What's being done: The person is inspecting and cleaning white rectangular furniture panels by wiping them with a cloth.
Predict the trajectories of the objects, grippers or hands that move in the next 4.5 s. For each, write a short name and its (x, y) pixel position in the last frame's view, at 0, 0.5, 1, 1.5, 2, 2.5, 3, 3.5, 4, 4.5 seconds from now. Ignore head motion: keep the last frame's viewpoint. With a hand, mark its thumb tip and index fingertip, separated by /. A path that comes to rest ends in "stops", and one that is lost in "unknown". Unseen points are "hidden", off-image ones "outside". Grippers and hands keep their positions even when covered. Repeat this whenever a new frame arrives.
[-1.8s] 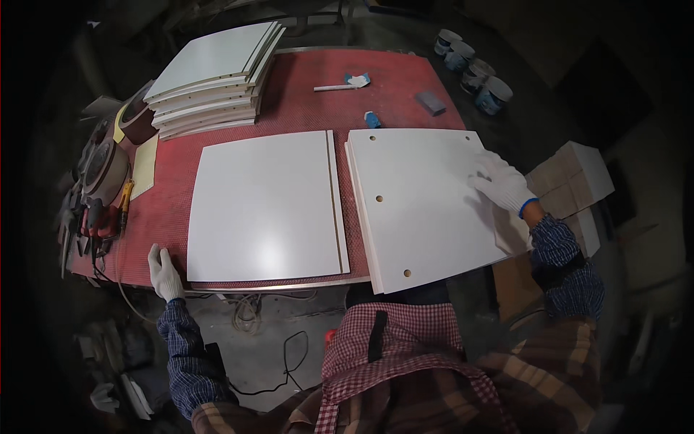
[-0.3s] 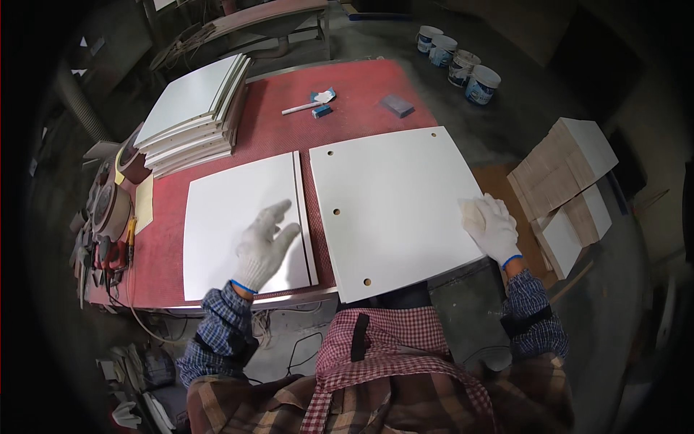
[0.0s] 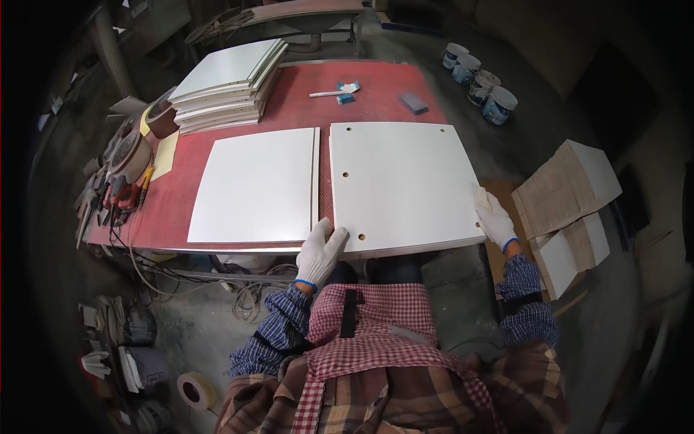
cream wiping cloth: (483, 201) (487, 204) (504, 236) (414, 219) (421, 224) (400, 209) (452, 157) (383, 152) (408, 244) (401, 251)
white panel with holes and groove: (403, 184) (409, 177) (409, 204) (402, 201) (404, 203) (401, 203) (397, 208) (400, 208) (400, 207) (415, 208)
left hand: (346, 230)/(335, 227) (348, 219)/(345, 218) (337, 246)/(336, 236) (327, 250)/(327, 233) (326, 243)/(324, 232) (344, 238)/(330, 217) (335, 240)/(321, 223) (339, 244)/(329, 227) (269, 231)/(305, 224) (334, 229)/(322, 210)
right hand: (475, 207)/(484, 196) (484, 200)/(475, 202) (501, 231)/(501, 226) (389, 228)/(384, 203) (398, 238)/(399, 208) (371, 240)/(360, 207) (419, 151)/(416, 134) (351, 164)/(341, 145) (384, 279)/(367, 255) (354, 263)/(350, 238)

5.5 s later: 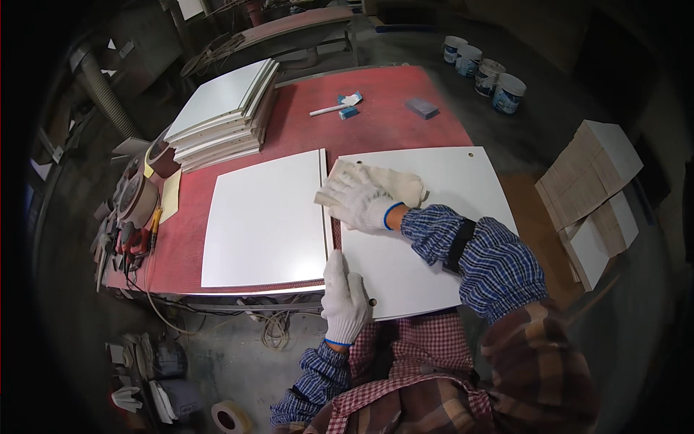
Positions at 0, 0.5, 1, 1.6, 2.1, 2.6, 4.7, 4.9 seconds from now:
cream wiping cloth: (374, 187) (497, 243) (535, 319) (593, 247) (517, 194) (511, 230) (488, 244) (478, 269)
white panel with holes and groove: (418, 228) (420, 223) (438, 278) (455, 257) (436, 122) (425, 214) (403, 232) (421, 242)
left hand: (352, 279)/(334, 257) (357, 271)/(340, 256) (346, 334)/(342, 311) (336, 289)/(336, 254) (335, 155)/(332, 147) (339, 236)/(342, 243) (358, 258)/(335, 234) (361, 258)/(337, 235)
right hand: (340, 212)/(327, 193) (485, 250)/(481, 227) (541, 294)/(532, 284) (610, 247)/(601, 233) (543, 155)/(535, 153) (522, 185)/(517, 191) (464, 227)/(471, 197) (448, 270)/(448, 237)

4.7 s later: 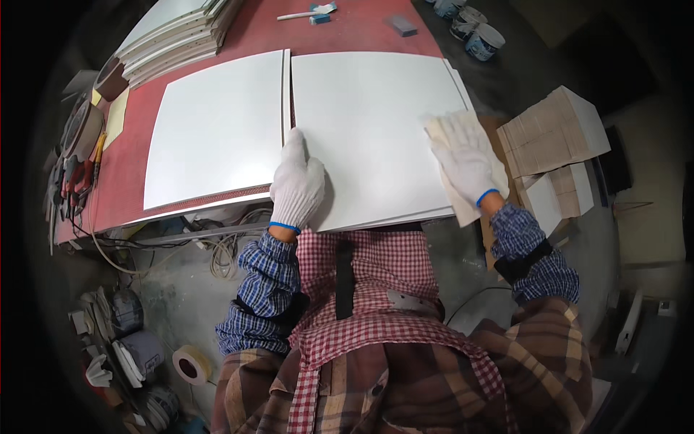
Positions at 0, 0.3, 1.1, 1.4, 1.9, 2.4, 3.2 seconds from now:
cream wiping cloth: (464, 165) (455, 187) (464, 113) (372, 151) (409, 192) (491, 194) (466, 159)
white panel with holes and groove: (376, 137) (396, 149) (392, 150) (392, 147) (395, 147) (390, 146) (380, 161)
left hand: (325, 160)/(301, 133) (329, 160)/(303, 134) (327, 165)/(307, 139) (278, 128)/(299, 127) (318, 123)/(313, 118) (311, 121)/(305, 115) (265, 215)/(286, 230)
right hand: (442, 143)/(451, 115) (423, 184)/(424, 149) (426, 89)/(433, 73) (326, 169)/(317, 135) (364, 216)/(354, 180) (464, 187)/(465, 159) (460, 149)/(459, 125)

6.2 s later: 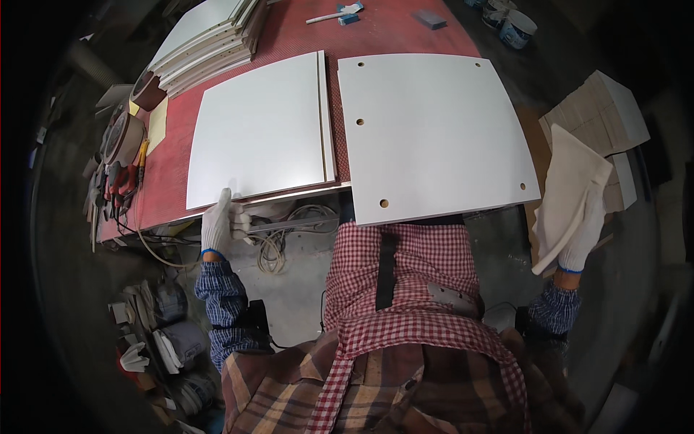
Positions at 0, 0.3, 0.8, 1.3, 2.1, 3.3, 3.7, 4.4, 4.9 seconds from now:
cream wiping cloth: (566, 195) (443, 163) (472, 90) (378, 94) (407, 117) hidden (408, 118) stops
white panel with holes and groove: (264, 128) (253, 130) (253, 130) (253, 130) (256, 137) (230, 159) (234, 157) (232, 148) (224, 148)
white panel with holes and groove: (432, 136) (426, 135) (417, 147) (421, 136) (420, 120) stops
left hand: (226, 188)/(241, 208) (339, 169)/(322, 152) (359, 176)/(328, 155) (356, 171)/(333, 149) (331, 57)/(322, 54) (174, 174)/(160, 184) (178, 166)/(163, 185) (238, 131)/(217, 120) (287, 113)/(269, 94)
right hand: (589, 198)/(580, 182) (402, 189)/(397, 158) (457, 90)/(454, 72) (355, 124)/(340, 101) (392, 160)/(374, 131) unknown

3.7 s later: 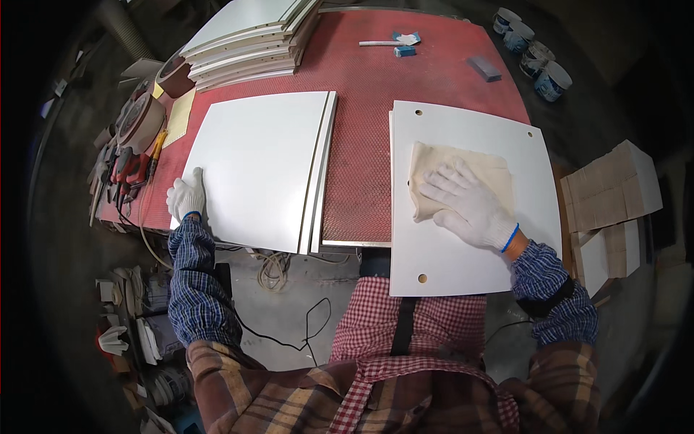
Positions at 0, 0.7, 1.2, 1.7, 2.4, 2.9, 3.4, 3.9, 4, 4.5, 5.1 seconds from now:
cream wiping cloth: (461, 184) (461, 183) (462, 188) (462, 208) (416, 186) (522, 143) (412, 156) (534, 223) (516, 230) (505, 253) (510, 138)
white panel with holes and groove: (473, 195) (473, 195) (473, 195) (480, 205) (476, 206) (469, 200) (476, 211) (471, 207) (483, 211) (496, 214) (464, 200)
left hand: (198, 169)/(179, 184) (272, 151)/(250, 133) (328, 142)/(313, 116) (381, 193)/(363, 164) (415, 274)/(385, 234) (410, 274)/(383, 235) (385, 252)/(395, 231) (341, 239)/(388, 229) (351, 234)/(392, 227) (399, 245)/(371, 212) (395, 249)/(392, 234)
right hand: (436, 218)/(424, 186) (434, 219)/(423, 185) (432, 218)/(423, 184) (429, 243)/(421, 207) (388, 224)/(372, 192) (515, 127)/(516, 114) (380, 191)/(370, 162) (500, 232)/(502, 202) (481, 237)/(483, 206) (463, 265)/(470, 230) (474, 127)/(479, 107)

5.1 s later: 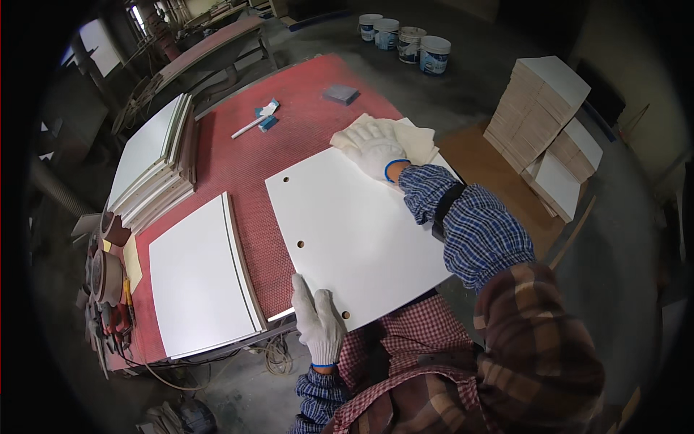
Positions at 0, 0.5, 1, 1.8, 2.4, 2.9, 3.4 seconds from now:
cream wiping cloth: (386, 141) (339, 267) (478, 231) (556, 258) (465, 129) (465, 180) (388, 272)
white panel with holes and groove: (358, 226) (373, 213) (393, 227) (421, 275) (330, 110) (373, 222) (372, 226)
left hand: (324, 295)/(314, 285) (278, 300)/(272, 291) (307, 303)/(293, 288) (311, 335)/(305, 313) (254, 202)/(254, 189) (295, 269)/(296, 275) (305, 272)/(301, 277)
right hand: (347, 153)/(346, 131) (308, 311)/(293, 287) (466, 237)/(470, 208) (572, 234)/(559, 226) (469, 93)/(461, 93) (453, 150)/(457, 149) (393, 310)/(366, 291)

